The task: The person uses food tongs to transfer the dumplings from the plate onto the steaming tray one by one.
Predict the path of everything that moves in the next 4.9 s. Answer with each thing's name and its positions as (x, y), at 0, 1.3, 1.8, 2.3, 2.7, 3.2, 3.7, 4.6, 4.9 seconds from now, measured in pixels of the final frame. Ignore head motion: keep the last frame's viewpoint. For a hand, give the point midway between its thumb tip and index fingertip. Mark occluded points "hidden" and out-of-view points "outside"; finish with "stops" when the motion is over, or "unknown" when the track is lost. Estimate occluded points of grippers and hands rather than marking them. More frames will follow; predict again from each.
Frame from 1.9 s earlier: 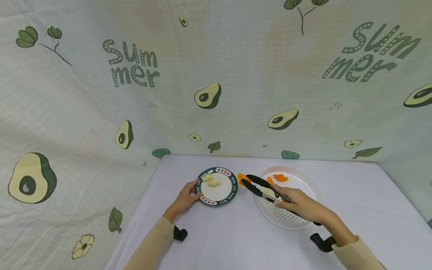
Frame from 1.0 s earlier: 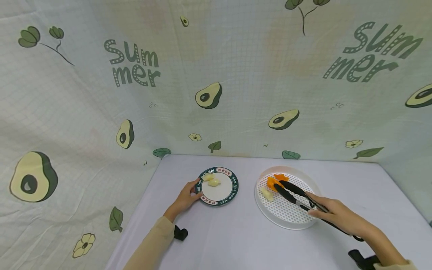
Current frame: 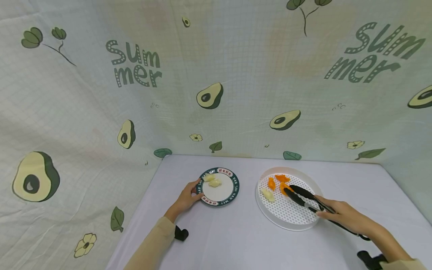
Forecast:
black and steel food tongs: (322, 209) (294, 193) (271, 188) (251, 191) (242, 191) (240, 192) (239, 192) (244, 191) (248, 192)
right hand: (320, 207) (291, 191) (268, 187) (249, 190) (240, 191) (237, 192) (236, 192) (242, 192) (246, 192)

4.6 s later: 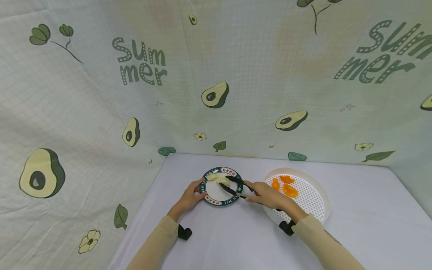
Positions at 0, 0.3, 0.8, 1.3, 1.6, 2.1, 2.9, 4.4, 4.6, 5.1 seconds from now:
black and steel food tongs: (248, 192) (253, 193) (262, 195) (283, 199) (299, 204) (316, 212) (327, 221) (314, 210) (303, 203) (275, 188)
pale yellow dumpling: (224, 181) (227, 181) (235, 181) (250, 180) (262, 182) (278, 189) (287, 197) hidden hidden (283, 201)
right hand: (246, 192) (251, 193) (261, 195) (282, 198) (295, 201) (312, 210) (324, 219) (311, 207) (301, 200) (270, 188)

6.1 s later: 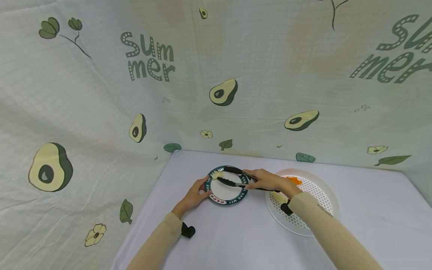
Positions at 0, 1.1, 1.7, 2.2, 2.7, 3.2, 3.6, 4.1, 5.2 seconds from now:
black and steel food tongs: (248, 181) (243, 180) (243, 180) (245, 180) (250, 181) (263, 184) (278, 188) (306, 195) (354, 218)
pale yellow dumpling: (217, 175) (217, 173) (218, 174) (220, 174) (223, 173) (232, 174) (243, 177) (266, 179) (307, 193)
right hand: (246, 180) (241, 180) (241, 180) (243, 180) (248, 181) (259, 184) (274, 189) (302, 194) (348, 215)

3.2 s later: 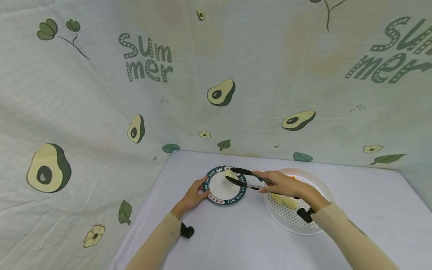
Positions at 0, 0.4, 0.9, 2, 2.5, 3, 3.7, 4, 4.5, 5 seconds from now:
black and steel food tongs: (261, 183) (275, 188) (303, 194) (350, 216) (357, 218) (359, 218) (354, 213) (351, 210) (335, 206) (316, 203)
pale yellow dumpling: (230, 174) (241, 176) (264, 178) (304, 192) (311, 194) (314, 194) (310, 192) stops
right hand: (257, 183) (272, 188) (299, 193) (344, 213) (353, 215) (354, 214) (352, 210) (348, 207) (332, 203) (313, 198)

